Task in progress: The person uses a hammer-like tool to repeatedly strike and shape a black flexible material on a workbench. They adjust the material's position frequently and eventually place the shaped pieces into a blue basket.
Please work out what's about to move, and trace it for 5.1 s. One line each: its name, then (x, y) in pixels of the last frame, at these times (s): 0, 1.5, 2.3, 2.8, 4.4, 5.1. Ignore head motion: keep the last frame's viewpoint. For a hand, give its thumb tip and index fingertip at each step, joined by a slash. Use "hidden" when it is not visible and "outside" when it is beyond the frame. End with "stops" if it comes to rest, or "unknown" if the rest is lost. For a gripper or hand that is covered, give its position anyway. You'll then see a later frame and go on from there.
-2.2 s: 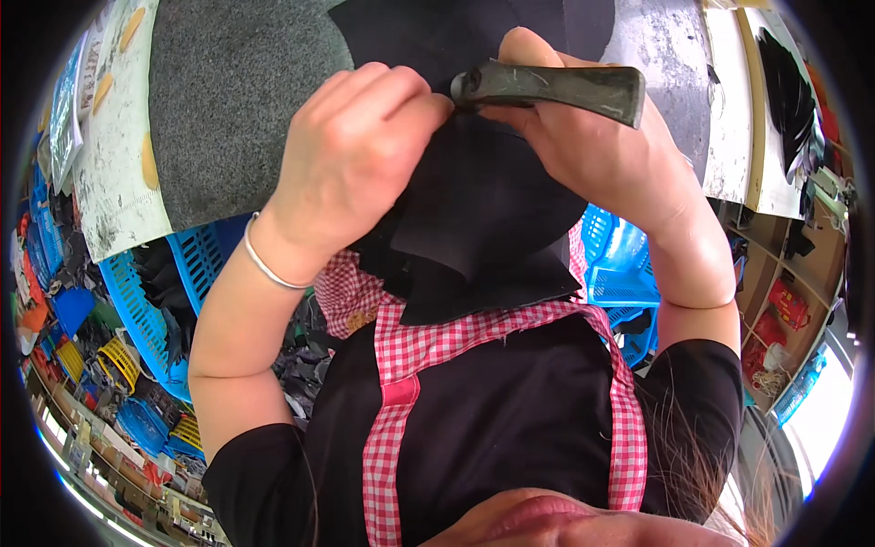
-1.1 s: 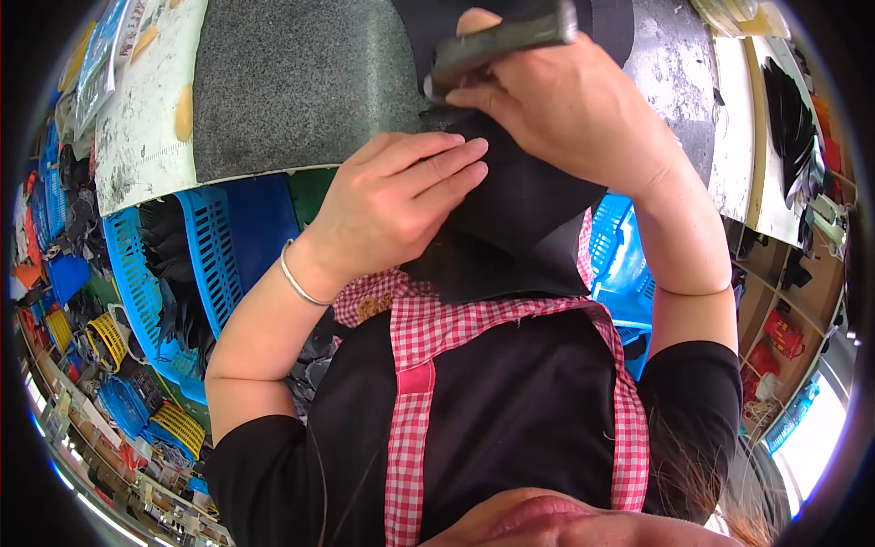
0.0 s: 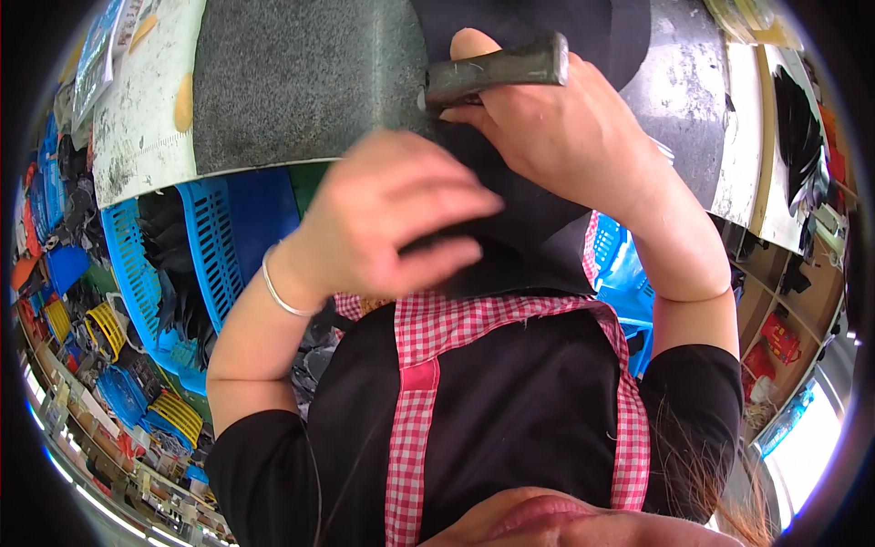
metal hammer: (495, 72) (626, 84) (591, 67) (546, 47) (759, 48) (664, 246)
black leather piece: (513, 21) (518, 166) (489, 158) (473, 167) (520, 243) (520, 243)
black leather piece: hidden hidden hidden hidden (584, 57) (444, 25)
left hand: (457, 216)/(487, 185) (521, 70)/(528, 54) (467, 72)/(482, 64) (414, 79)/(424, 64) (533, 40)/outside (418, 213)/(398, 165)
right hand: (471, 112)/(455, 76) (584, 89)/(592, 75) (556, 66)/(577, 44) (498, 76)/(513, 57) outside (633, 240)/(642, 229)

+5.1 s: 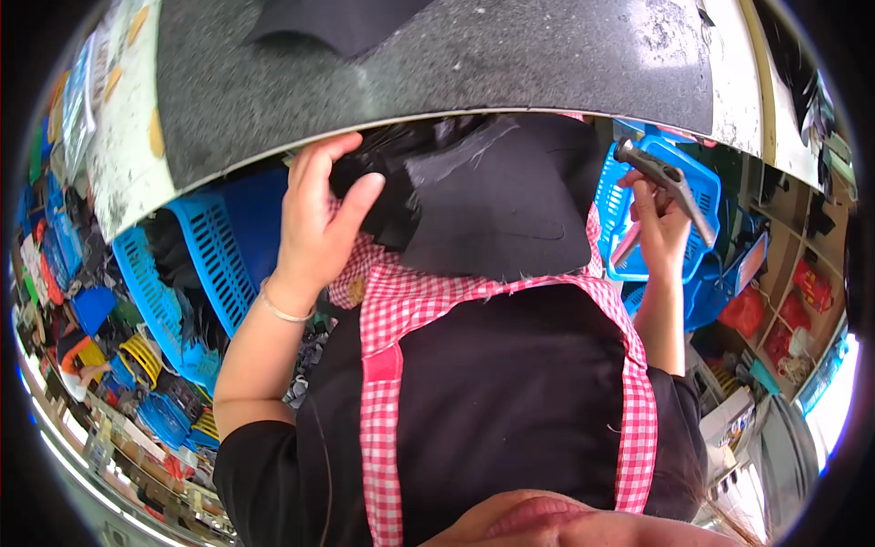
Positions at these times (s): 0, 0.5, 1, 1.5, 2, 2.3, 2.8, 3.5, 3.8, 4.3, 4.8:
metal hammer: (666, 183) (576, 185) (610, 151) (615, 9) hidden hidden hidden hidden hidden outside outside
black leather piece: (495, 202) (448, 204) (300, 224) hidden hidden hidden hidden hidden hidden hidden hidden
stack of black leather pieces: (481, 205) (446, 231) (298, 231) (142, 53) (110, 63) stops
black leather piece: (342, 19) (342, 19) (342, 19) (342, 19) outside outside outside outside outside outside outside
left hand: (378, 184)/(352, 142) (441, 205)/(434, 134) (253, 257)/(233, 182) (104, 81)/(130, 70) outside outside outside outside (366, 13)/outside outside outside
right hand: (629, 181)/(637, 168) (526, 207)/(554, 158) (555, 166)/(556, 126) (574, 33)/outside outside outside outside outside outside outside outside

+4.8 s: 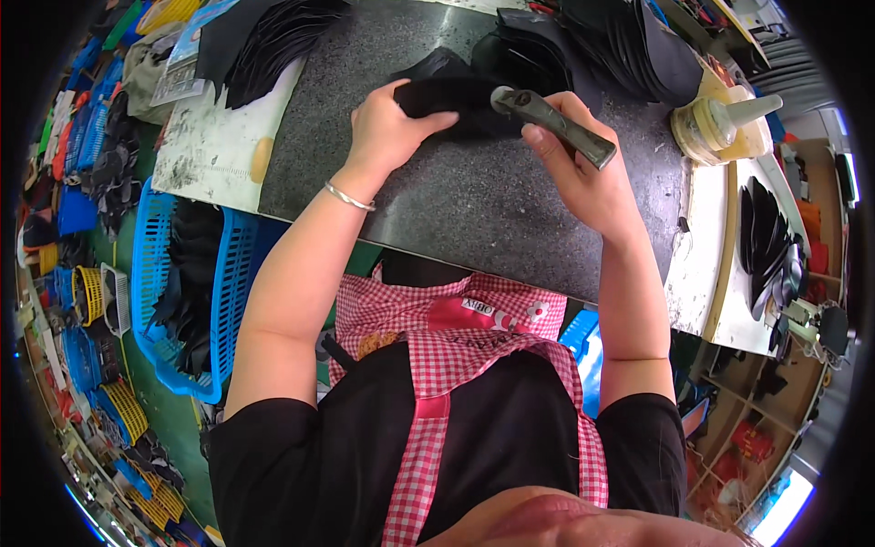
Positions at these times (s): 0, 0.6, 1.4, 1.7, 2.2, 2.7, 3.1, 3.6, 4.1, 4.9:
metal hammer: (551, 122) (517, 113) (595, 221) (591, 195) (581, 177) (577, 171) (553, 176) (518, 186) (506, 199) (628, 255)
black leather piece: (458, 103) (433, 107) (521, 253) (519, 250) (516, 248) (511, 250) (500, 254) (487, 262) (505, 293) hidden
black leather piece: hidden (359, 53) (436, 129) (436, 129) (436, 129) (436, 129) (436, 129) (436, 129) (436, 129) (473, 260)
left hand: (450, 119)/(436, 99) (305, 31)/(320, 37) (512, 229)/(509, 184) (511, 213)/(510, 175) (502, 199)/(515, 184) (488, 202)/(499, 195) (459, 207)/(468, 198) (437, 227)/(446, 214) (458, 298)/(488, 289) (490, 180)/(489, 173)
right hand: (524, 130)/(536, 121) (490, 125)/(512, 115) (562, 231)/(568, 218) (555, 206)/(563, 193) (547, 188)/(559, 177) (541, 185)/(549, 173) (514, 201)/(524, 185) (481, 204)/(492, 189) (476, 231)/(485, 211) (588, 264)/(599, 251)

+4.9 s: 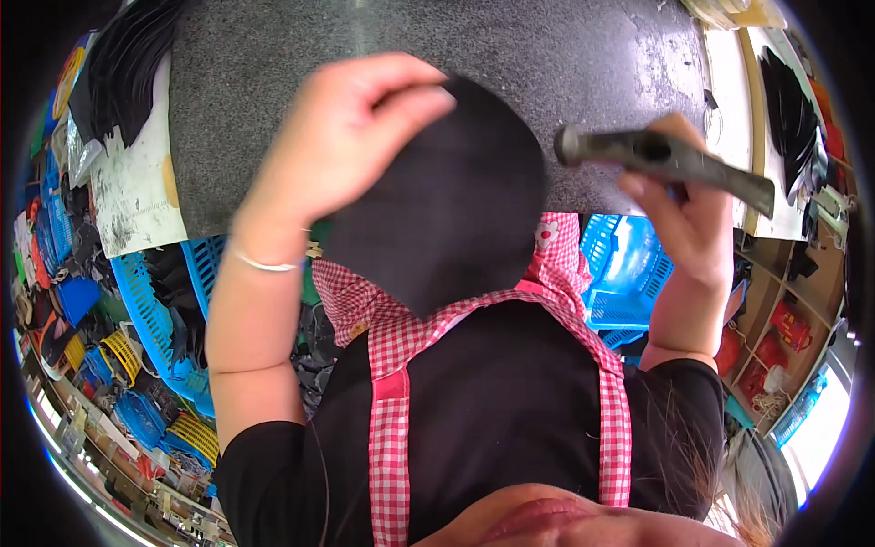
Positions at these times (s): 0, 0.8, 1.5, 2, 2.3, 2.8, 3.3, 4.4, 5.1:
metal hammer: (663, 159) (590, 92) (504, 136) (448, 114) (438, 96) (599, 148) (722, 78) hidden (549, 71)
black leather piece: (444, 198) (482, 211) (444, 230) (439, 233) (466, 234) (422, 277) stops
black leather piece: hidden hidden hidden hidden hidden hidden hidden outside (478, 184)
left hand: (425, 91)/(423, 82) (462, 133)/(479, 118) (385, 153)/(391, 143) (356, 192)/(362, 170) (405, 251)/(435, 221) (443, 231)/(467, 206) unknown
right hand: (605, 178)/(618, 157) (532, 112)/(542, 90) (459, 145)/(479, 123) (414, 150)/(422, 119) (402, 152)/(402, 130) (549, 177)/(562, 159) (674, 71)/(682, 67) outside (499, 99)/(508, 79)

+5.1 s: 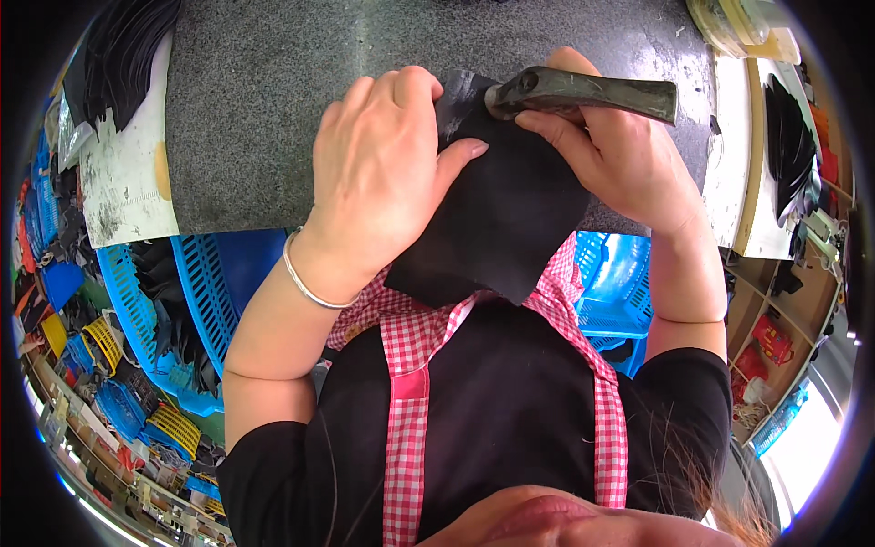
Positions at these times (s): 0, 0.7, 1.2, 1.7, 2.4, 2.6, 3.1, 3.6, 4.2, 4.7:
metal hammer: (580, 93) (556, 36) (529, 60) (490, 77) (438, 77) (486, 127) (661, 24) outside outside outside
black leather piece: (499, 198) (489, 189) (464, 200) (437, 217) (466, 248) (496, 290) (459, 281) stops
left hand: (460, 137)/(435, 85) (443, 104)/(458, 80) (417, 117)/(427, 102) (370, 144)/(374, 130) (445, 254)/(475, 215) (434, 279)/(471, 260) outside outside outside outside
right hand: (527, 114)/(538, 94) (504, 76)/(526, 45) (488, 90)/(508, 54) (434, 127)/(446, 88) (395, 139)/(402, 116) (447, 176)/(456, 151) (589, 36)/(607, 24) outside outside outside

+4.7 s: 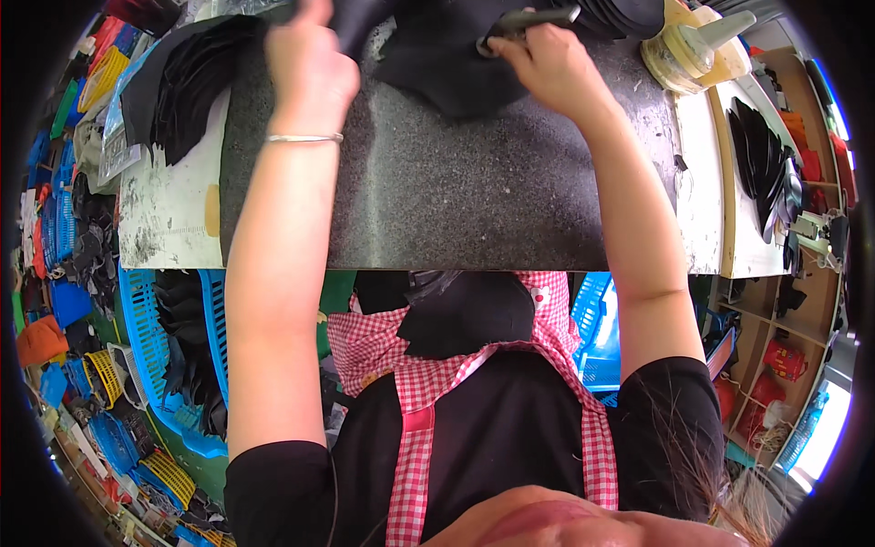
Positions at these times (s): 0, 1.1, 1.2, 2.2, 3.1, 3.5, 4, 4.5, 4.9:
metal hammer: (528, 22) (555, 135) (554, 134) (544, 117) (478, 149) (461, 191) (602, 67) (550, 40) (557, 159)
black leather piece: (451, 62) (502, 242) (502, 241) (494, 240) (480, 257) (498, 283) (474, 308) stops
black leather piece: (353, 19) (474, 94) (474, 94) (474, 94) (474, 94) (474, 94) (501, 74) (490, 117) (497, 253)
left hand: outside (468, 178)/(472, 150) (468, 178)/(472, 152) (453, 183)/(466, 171) (404, 216)/(407, 203) (456, 294)/(482, 264) (475, 102)/(466, 73) (488, 92)/(486, 83) (475, 195)/(477, 170)
right hand: (498, 44)/(521, 41) (519, 160)/(534, 146) (519, 158)/(534, 145) (509, 146)/(521, 130) (445, 191)/(453, 165) (440, 213)/(450, 196) (553, 83)/(560, 77) (550, 40)/(563, 45) (523, 174)/(540, 161)

